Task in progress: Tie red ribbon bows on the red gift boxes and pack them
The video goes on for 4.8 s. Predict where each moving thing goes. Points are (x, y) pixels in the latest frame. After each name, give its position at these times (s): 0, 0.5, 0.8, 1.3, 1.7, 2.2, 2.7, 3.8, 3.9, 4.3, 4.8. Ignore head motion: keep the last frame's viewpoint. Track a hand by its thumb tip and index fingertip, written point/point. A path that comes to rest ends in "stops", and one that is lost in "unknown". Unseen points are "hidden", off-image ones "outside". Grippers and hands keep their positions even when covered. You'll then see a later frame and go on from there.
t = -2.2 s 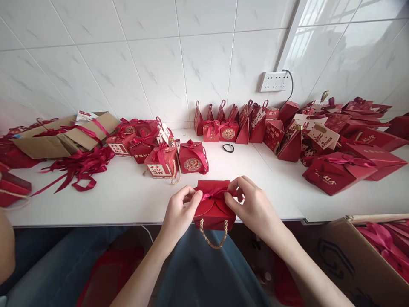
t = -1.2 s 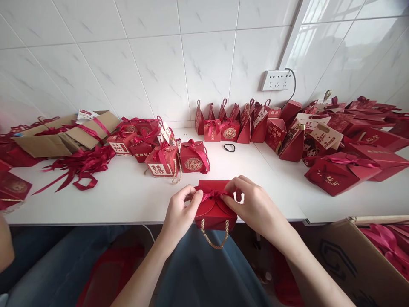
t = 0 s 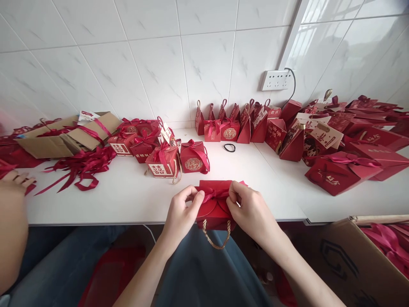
red gift box with gold rope handle: (215, 206) (216, 206) (215, 206) (218, 205) (218, 205) (219, 204) (219, 203) (231, 197) (231, 199) (215, 193) (214, 191)
left hand: (203, 191)/(193, 206) (204, 191)/(194, 206) (204, 192)/(194, 207) (204, 192)/(194, 207) (203, 192)/(194, 208) (201, 192)/(192, 206) (200, 191)/(197, 206) (220, 205)/(221, 196) (221, 209)/(223, 198) (185, 180)/(188, 176) (206, 206)/(209, 205)
right hand: (234, 199)/(239, 203) (231, 198)/(228, 197) (235, 195)/(231, 194) (232, 198)/(239, 196) (228, 189)/(242, 206) (236, 187)/(247, 204) (239, 188)/(248, 206) (267, 198)/(254, 194) (258, 196)/(245, 181) (245, 224)/(239, 232) (216, 216)/(217, 232)

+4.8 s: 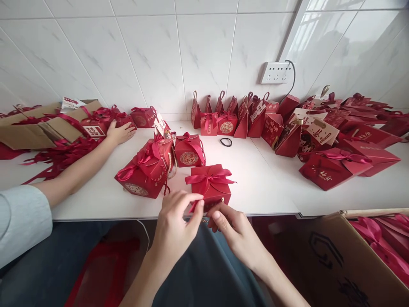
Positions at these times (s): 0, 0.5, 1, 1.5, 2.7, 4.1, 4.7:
left hand: (201, 202)/(204, 201) (207, 180)/(211, 181) (213, 178)/(210, 181) (212, 177)/(209, 180) (214, 175)/(210, 181) (192, 176)/(193, 187) (194, 177)/(191, 190)
right hand: (211, 212)/(212, 227) (211, 202)/(214, 223) (238, 186)/(238, 207) (233, 182)/(239, 198) (203, 213)/(208, 234) (223, 169)/(224, 181) (230, 169)/(230, 177)

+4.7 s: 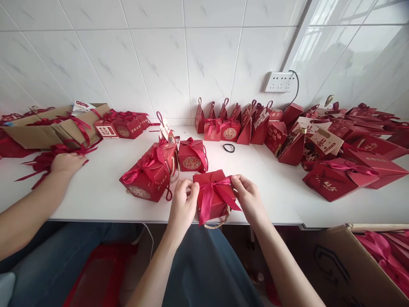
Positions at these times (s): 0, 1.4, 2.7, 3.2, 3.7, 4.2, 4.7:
red gift box with gold rope handle: (213, 195) (216, 197) (213, 196) (212, 195) (213, 195) (213, 195) (231, 200)
left hand: (197, 182)/(193, 195) (214, 184)/(213, 187) (199, 176)/(192, 189) (196, 180)/(191, 194) (196, 177)/(192, 187) (209, 194)/(199, 173) (208, 192)/(205, 195)
right hand: (233, 175)/(232, 184) (242, 199)/(241, 218) (221, 170)/(239, 182) (230, 177)/(233, 189) (240, 178)/(236, 181) (223, 215)/(224, 169) (234, 221)/(254, 174)

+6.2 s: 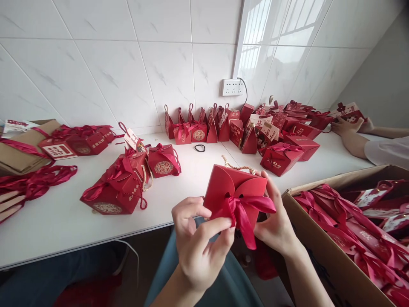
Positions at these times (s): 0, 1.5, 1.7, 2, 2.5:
red gift box with gold rope handle: (235, 199) (345, 217) (353, 237) (361, 252) (397, 273)
left hand: (227, 222)/(233, 226) (300, 288)/(301, 305) (265, 212)/(266, 232) (325, 222)/(318, 217) outside
right hand: (235, 218)/(265, 171) outside/(343, 212) (349, 264)/outside (363, 275)/outside (374, 296)/outside

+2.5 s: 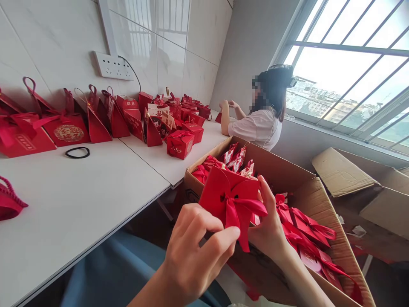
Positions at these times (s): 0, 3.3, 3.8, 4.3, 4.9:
red gift box with gold rope handle: (230, 201) (178, 181) stops
red gift box with red cord handle: hidden hidden (53, 256) (39, 259) (37, 252)
red satin ribbon: hidden hidden (48, 238) (26, 241) (11, 236)
right hand: (227, 220)/(262, 178) (72, 282)/(59, 302) (130, 207)/(129, 211) (76, 196)/(102, 214) (132, 141)/(143, 153)

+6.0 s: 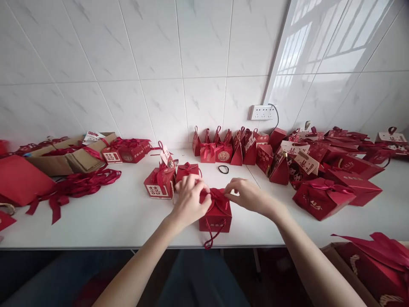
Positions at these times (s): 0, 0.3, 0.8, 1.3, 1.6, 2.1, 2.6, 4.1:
red gift box with red cord handle: (215, 212) (214, 211) (214, 211) (215, 211) (215, 212) (214, 212) (206, 209) (199, 169)
red satin ribbon: (216, 197) (213, 200) (215, 195) (214, 195) (214, 193) (205, 187) (201, 173) (203, 137)
left hand: (206, 193)/(206, 193) (208, 197)/(211, 200) (206, 192)/(209, 198) (208, 194)/(209, 197) (210, 198)/(211, 197) (192, 171)/(194, 174) (201, 139)/(208, 143) (196, 125)/(199, 138)
right hand: (228, 194)/(224, 199) (220, 199)/(219, 204) (222, 200)/(224, 200) (219, 199)/(221, 203) (220, 201)/(225, 200) (218, 197)/(229, 202) (212, 179)/(216, 191) (207, 136)/(207, 142)

